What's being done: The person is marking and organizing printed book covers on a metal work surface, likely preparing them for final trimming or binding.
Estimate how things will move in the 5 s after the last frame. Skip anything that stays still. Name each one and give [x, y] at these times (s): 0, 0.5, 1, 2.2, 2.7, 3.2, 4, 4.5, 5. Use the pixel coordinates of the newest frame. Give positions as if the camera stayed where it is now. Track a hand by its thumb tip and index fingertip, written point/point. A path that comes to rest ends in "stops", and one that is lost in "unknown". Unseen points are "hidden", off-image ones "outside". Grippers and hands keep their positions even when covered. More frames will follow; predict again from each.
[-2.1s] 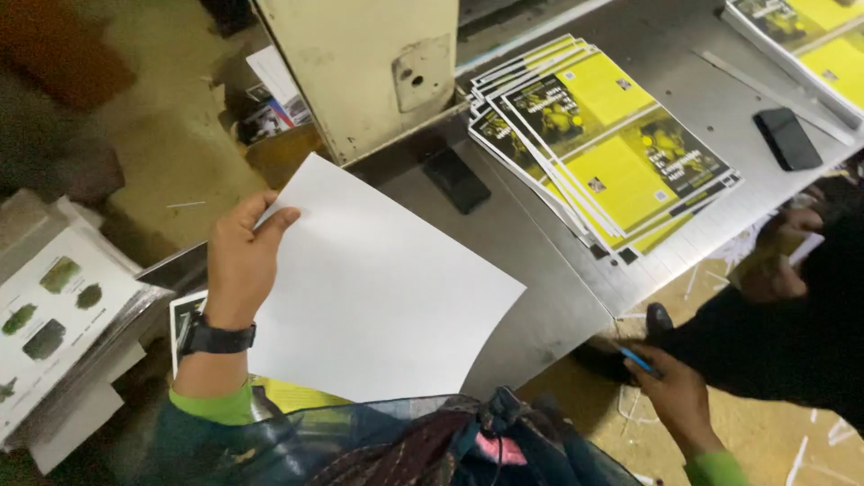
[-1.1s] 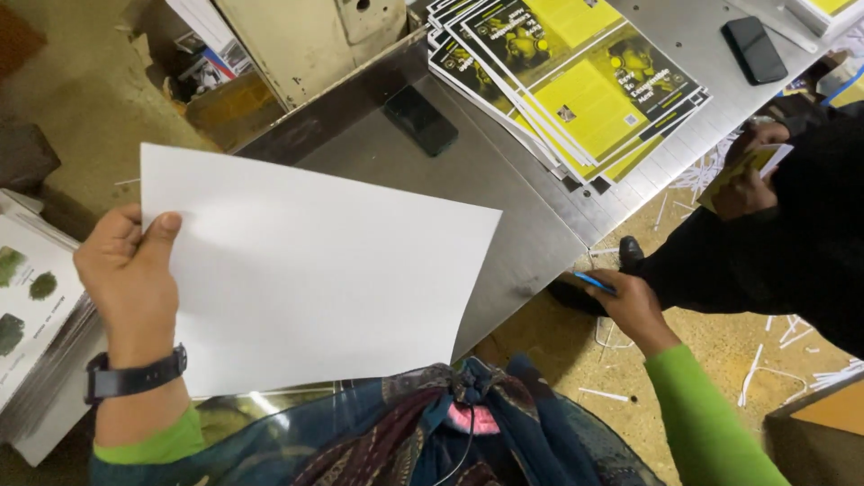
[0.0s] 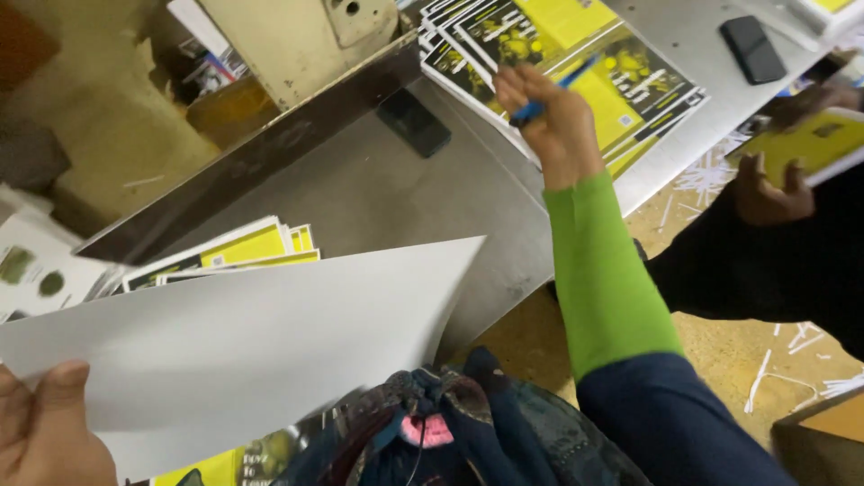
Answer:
blue utility knife: [553, 92] outside [544, 81] [492, 106] [517, 170] [461, 269] [482, 194] [487, 187] [500, 192]
yellow and black cover sheet with white back: [250, 354] hidden hidden [283, 246] [266, 207] [328, 237] [361, 239] [369, 219] [386, 190]
right hand: [532, 84]/[519, 69] outside [501, 81]/[513, 85] [449, 137]/[462, 128] [479, 185]/[477, 169] [438, 237]/[429, 230] [453, 213]/[465, 213] [457, 206]/[461, 201] [468, 206]/[484, 212]

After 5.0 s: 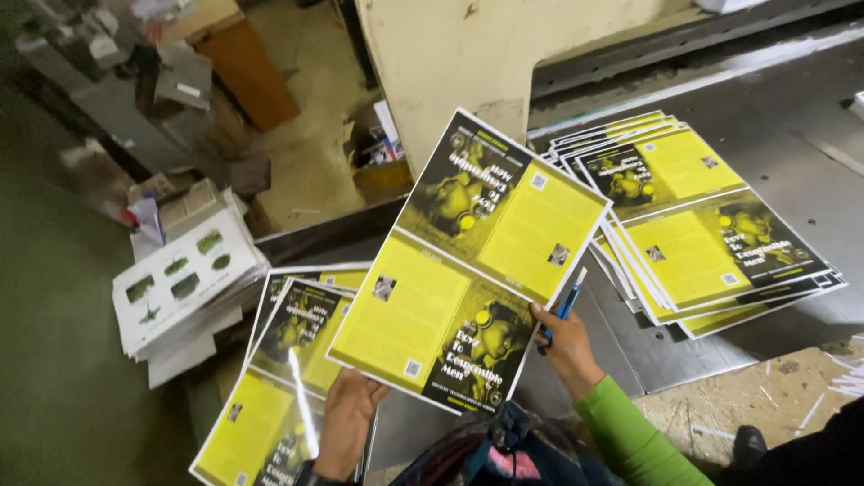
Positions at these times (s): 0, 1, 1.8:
blue utility knife: [567, 301] [585, 326] [574, 323]
yellow and black cover sheet with white back: [468, 266] [442, 246] [399, 227]
left hand: [367, 374]/[373, 356] [374, 342]/[370, 331] [326, 349]/[323, 345]
right hand: [534, 304]/[547, 313] [569, 305]/[553, 306] [554, 314]/[535, 312]

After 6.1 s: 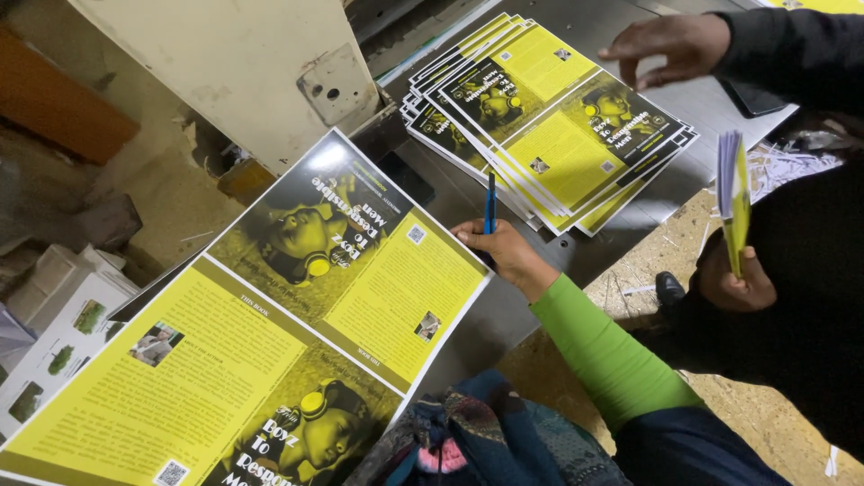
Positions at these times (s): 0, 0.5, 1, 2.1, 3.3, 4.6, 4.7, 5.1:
blue utility knife: [490, 209] [493, 216] [502, 251] [598, 166] [542, 219] [647, 150] [633, 161] [466, 284]
yellow and black cover sheet with white back: [290, 324] [340, 349] [389, 374] [484, 164] [340, 251] [537, 113] [527, 121] [527, 121]
yellow and black cover sheet with white back: hidden hidden [225, 436] [225, 436] [225, 436] [225, 436] [201, 456] [254, 425]
right hand: [456, 235]/[454, 229] [467, 227]/[460, 232] [477, 278]/[479, 279] [520, 186]/[542, 187] [487, 230]/[524, 152] [635, 165]/[646, 172] [601, 176]/[634, 163] [454, 304]/[445, 282]

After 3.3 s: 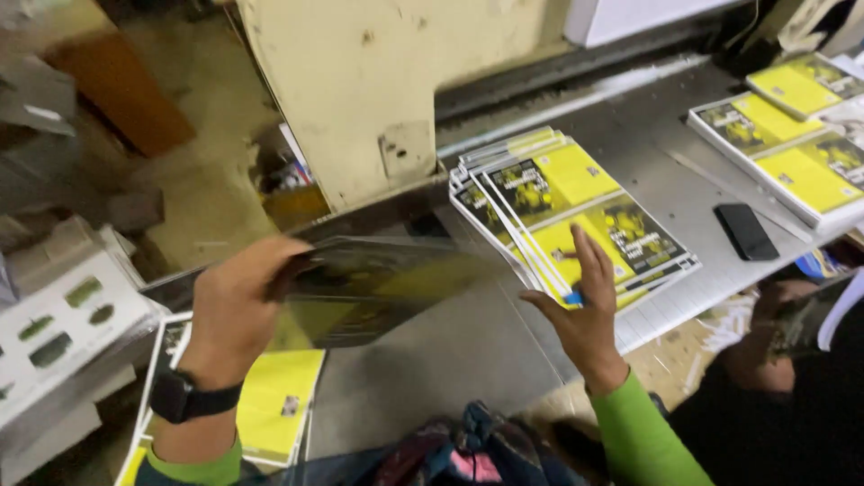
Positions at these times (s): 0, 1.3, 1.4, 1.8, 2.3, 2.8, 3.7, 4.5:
blue utility knife: [574, 297] [657, 270] [644, 275] [477, 348] [433, 355] [446, 327] [394, 295] [408, 304]
yellow and black cover sheet with white back: [378, 286] [564, 216] [555, 220] stops
yellow and black cover sheet with white back: [243, 439] [243, 439] [194, 450] [262, 428] [272, 425] hidden hidden hidden
yellow and black cover sheet with white back: hidden hidden hidden hidden [286, 444] [338, 394] [326, 391] [327, 388]
left hand: [288, 268]/[312, 262] [303, 430]/[285, 418] [297, 437]/[292, 422] [342, 452]/[344, 435] [317, 440]/[315, 421] [375, 345]/[379, 302] [389, 361]/[376, 294] [326, 322]/[326, 312]
right hand: [522, 297]/[570, 240] [645, 279]/[653, 288] [614, 282]/[644, 278] [462, 364]/[458, 341] [408, 368]/[407, 359] [428, 339]/[436, 339] [400, 303]/[391, 290] [390, 327]/[403, 313]

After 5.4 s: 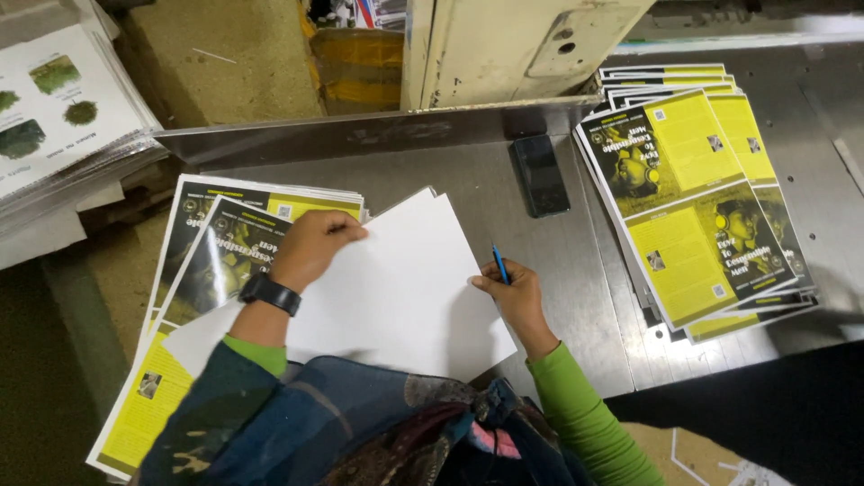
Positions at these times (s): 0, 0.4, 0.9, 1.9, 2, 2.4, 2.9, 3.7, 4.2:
blue utility knife: [499, 265] [486, 272] [511, 280] [507, 240] [507, 236] [505, 234] [505, 234] [508, 247] [539, 326]
yellow and black cover sheet with white back: [337, 315] [330, 307] [286, 286] [265, 293] stops
yellow and black cover sheet with white back: [367, 316] [353, 308] [363, 302] [404, 308] stops
left hand: [365, 234]/[365, 233] [352, 231]/[353, 226] [306, 212]/[303, 213] [457, 290]/[482, 229] [457, 292]/[482, 228] [460, 295]/[482, 228] [461, 295]/[481, 228] [457, 278]/[483, 229] [466, 298]/[481, 229]
right hand: [469, 280]/[480, 272] [455, 283]/[467, 269] [481, 283]/[490, 277] [506, 254]/[506, 231] [506, 250]/[504, 229] [508, 247]/[504, 225] [509, 248]/[504, 225] [517, 261]/[508, 243] [545, 340]/[536, 318]

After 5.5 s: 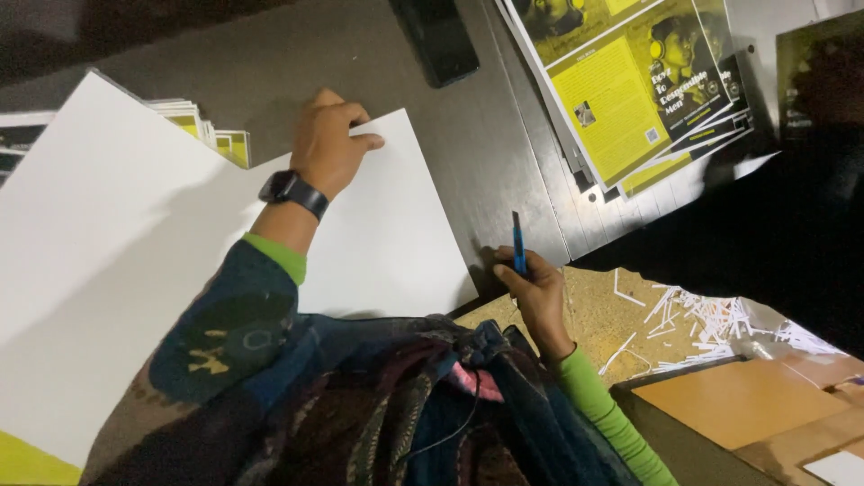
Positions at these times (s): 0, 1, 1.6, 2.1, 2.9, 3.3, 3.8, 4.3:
blue utility knife: [518, 247] [461, 160] [473, 77] [574, 250] [456, 291] [443, 306] [434, 301] [478, 249]
yellow and black cover sheet with white back: [88, 263] [88, 263] [88, 263] [88, 263] [82, 265] [85, 272] outside hidden
yellow and black cover sheet with white back: [331, 246] [310, 228] [294, 245] [314, 227] [243, 351] stops
left hand: [378, 141]/[368, 130] [357, 121]/[352, 110] [371, 138]/[369, 124] [353, 130]/[348, 120] [136, 166]/[31, 111] [121, 207]/[22, 149] outside unknown
right hand: [494, 269]/[497, 254] [431, 188]/[439, 181] [440, 77]/[443, 74] [545, 264]/[546, 262] [474, 295]/[451, 259] [464, 319]/[440, 273] [440, 329]/[434, 267] [446, 259]/[435, 231]

